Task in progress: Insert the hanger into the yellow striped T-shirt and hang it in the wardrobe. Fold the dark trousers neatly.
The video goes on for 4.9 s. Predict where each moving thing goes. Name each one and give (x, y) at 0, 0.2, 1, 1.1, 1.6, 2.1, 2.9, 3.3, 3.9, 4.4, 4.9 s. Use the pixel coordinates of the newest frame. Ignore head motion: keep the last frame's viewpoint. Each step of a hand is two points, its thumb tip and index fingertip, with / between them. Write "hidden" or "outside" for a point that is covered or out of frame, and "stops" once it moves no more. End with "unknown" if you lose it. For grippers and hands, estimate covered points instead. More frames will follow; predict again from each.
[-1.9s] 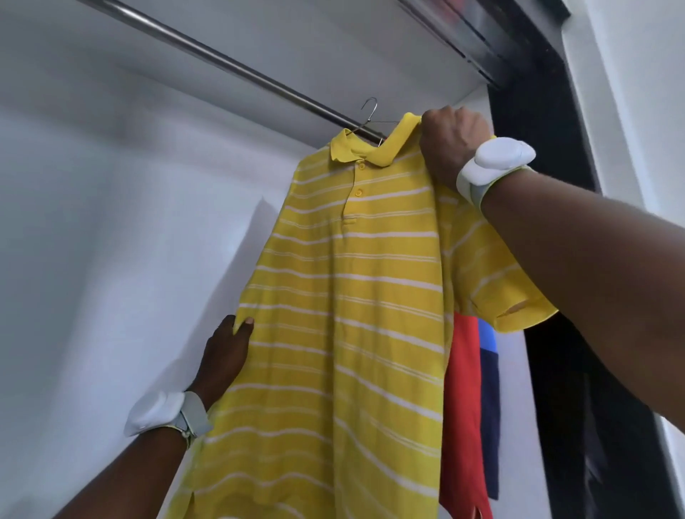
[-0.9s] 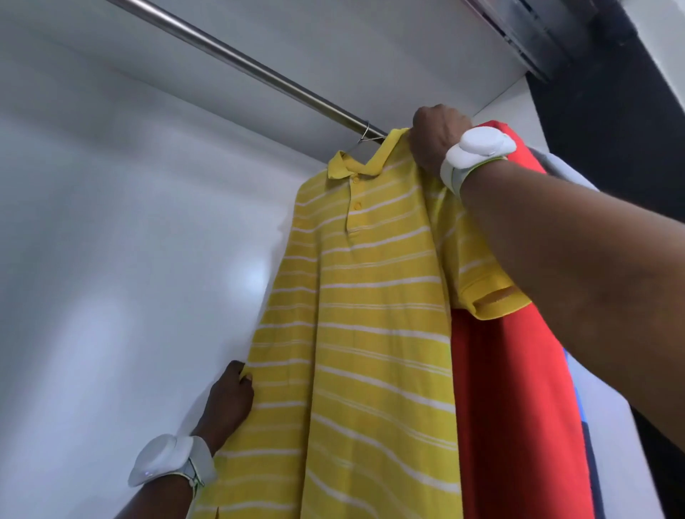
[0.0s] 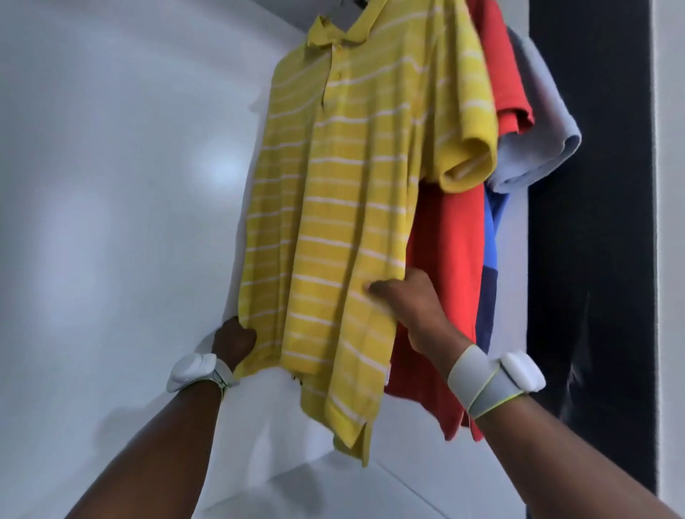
yellow striped polo shirt on a hanger: (337, 214) (334, 232) outside outside hidden hidden hidden hidden hidden hidden hidden
left hand: (253, 336)/(250, 335) (254, 366)/(245, 364) outside outside unknown
right hand: (369, 296)/(374, 285) (385, 364)/(381, 356) outside unknown

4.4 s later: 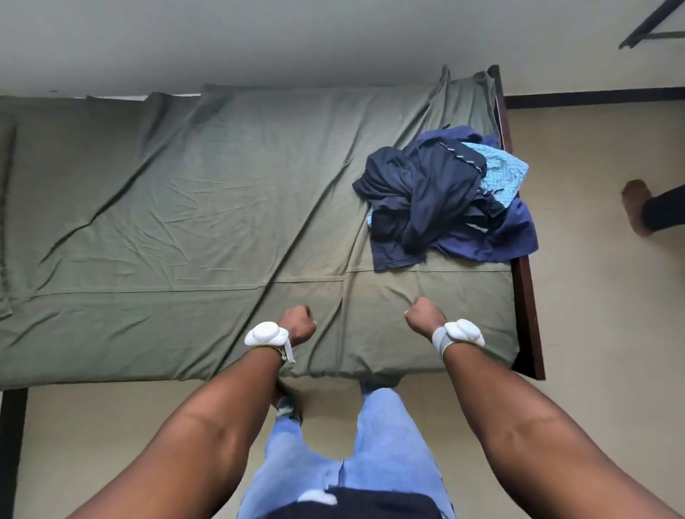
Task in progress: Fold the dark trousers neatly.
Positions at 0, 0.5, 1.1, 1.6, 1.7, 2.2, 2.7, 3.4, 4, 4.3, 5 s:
dark navy trousers: (420, 198) (420, 198) (416, 205) (384, 219) (373, 233) (279, 343) (199, 361) (205, 377) (205, 358) (191, 320) (223, 364)
left hand: (316, 319)/(315, 322) (403, 228)/(397, 231) (417, 231)/(408, 229) (375, 233)/(378, 246) (356, 246)/(361, 256) (256, 357)/(240, 319) (85, 329)/(143, 336) (76, 346)/(107, 332) (53, 369)/(51, 356) outside (139, 436)/(145, 385)
right hand: (414, 311)/(417, 311) (424, 211)/(428, 223) (386, 290)/(397, 289) (416, 232)/(400, 247) (388, 228)/(373, 239) (253, 285)/(240, 296) (159, 356)/(161, 330) (152, 356)/(152, 374) (236, 338)/(228, 299) (279, 286)/(274, 265) (102, 347)/(136, 339)

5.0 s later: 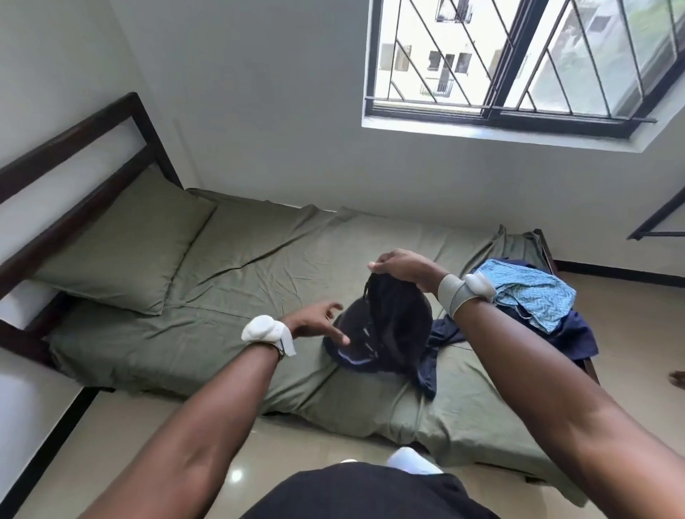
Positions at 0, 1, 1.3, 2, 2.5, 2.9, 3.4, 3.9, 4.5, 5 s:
dark navy trousers: (391, 326) (381, 265) (378, 256) (362, 270) (379, 277) (471, 237) (378, 253) (300, 288) (301, 298) (301, 298)
left hand: (343, 347)/(345, 322) (346, 270)/(340, 268) (342, 257)/(340, 259) (280, 216)/(278, 222) (324, 206)/(330, 210) (430, 133)/(444, 122) (319, 175)/(323, 175) (241, 233)/(248, 236) (227, 280)/(228, 266) (285, 320)/(292, 303)
right hand: (368, 267)/(375, 274) (358, 183)/(352, 189) (358, 178)/(346, 163) (435, 237)/(446, 240) (480, 259)/(476, 254) (601, 203)/(601, 192) (311, 254)/(315, 255) (204, 291)/(207, 290) (232, 313)/(239, 312) (325, 334)/(332, 327)

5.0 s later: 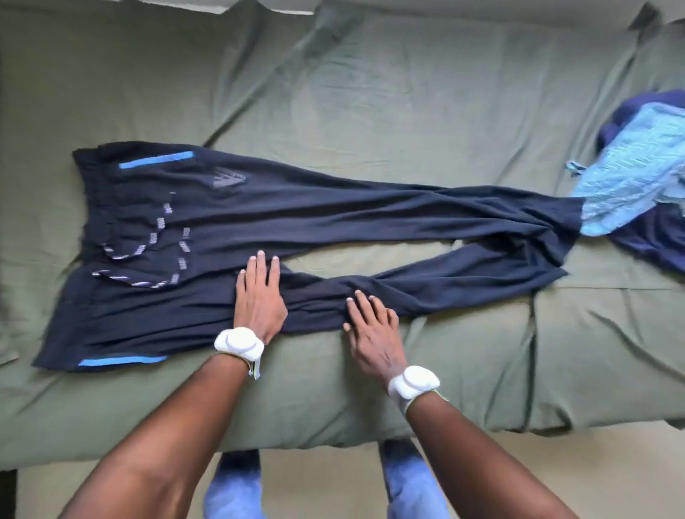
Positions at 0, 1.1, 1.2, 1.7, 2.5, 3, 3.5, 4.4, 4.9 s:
dark navy trousers: (284, 235) (307, 237) (309, 237) (311, 247) (306, 259) (312, 264) (325, 264) (334, 265) (327, 264)
left hand: (271, 305)/(271, 267) (387, 301)/(384, 297) (389, 310)/(386, 298) (366, 354)/(365, 342) (353, 265)/(340, 252) (352, 342)/(355, 331) (380, 351)/(374, 355) (386, 287)/(392, 293) (374, 289)/(361, 280)
right hand: (355, 322)/(360, 299) (530, 272)/(547, 276) (540, 274)/(553, 269) (594, 283)/(591, 283) (590, 264)/(581, 279) (521, 320)/(529, 329) (555, 313)/(574, 305) (562, 277)/(574, 278) (548, 233)/(556, 234)

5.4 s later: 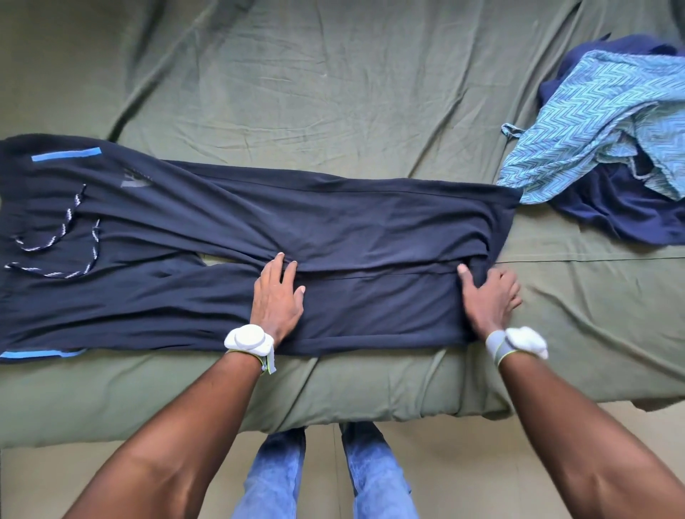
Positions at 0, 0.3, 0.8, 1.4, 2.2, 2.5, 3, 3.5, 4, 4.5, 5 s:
dark navy trousers: (257, 251) (239, 257) (221, 260) (220, 257) (240, 211) (268, 220) (268, 220) (279, 223) (281, 221) (293, 218) (284, 221)
left hand: (299, 293)/(290, 268) (262, 304)/(246, 279) (85, 368)/(94, 328) outside/(11, 322) (48, 189)/(54, 158) (105, 235)/(113, 201) (209, 234)/(211, 219) (271, 235)/(268, 230) (283, 236)/(275, 205) (313, 171)/(313, 172) (358, 231)/(341, 204)
right hand: (469, 269)/(483, 287) (525, 303)/(554, 307) (201, 335)/(214, 335) (182, 344)/(184, 338) (207, 199)/(212, 175) (210, 234)/(233, 214) (253, 246)/(296, 225) (386, 276)/(395, 264) (427, 236)/(434, 232) (519, 206)/(521, 202) (499, 205)/(526, 230)

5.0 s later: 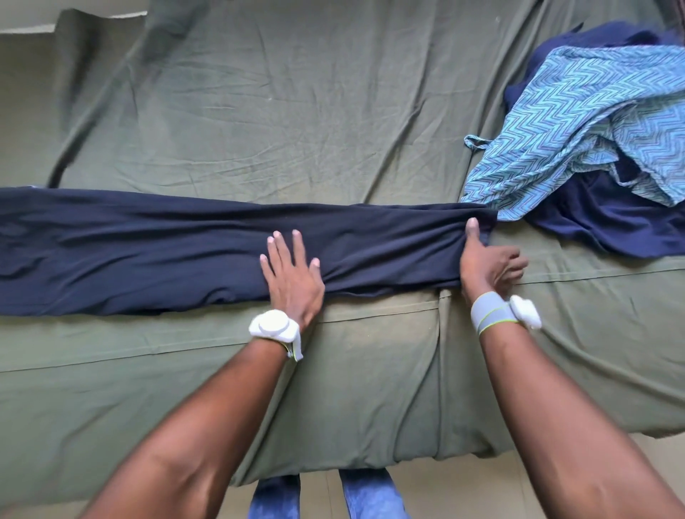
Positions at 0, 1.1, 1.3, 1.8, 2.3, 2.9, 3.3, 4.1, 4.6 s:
dark navy trousers: (246, 251) (140, 254) (141, 250) (144, 253) (113, 255) (69, 253) (70, 253) outside outside
left hand: (313, 265)/(293, 237) (211, 258)/(215, 251) (221, 263)/(218, 236) (239, 290)/(245, 248) (187, 239)/(202, 247) (86, 244)/(87, 239) (69, 259)/(69, 249) outside outside
right hand: (465, 228)/(498, 252) (266, 265)/(279, 252) (319, 259)/(345, 262) (313, 263)/(333, 266) (218, 245)/(236, 235) (133, 278)/(153, 267) (155, 254)/(183, 259) outside outside

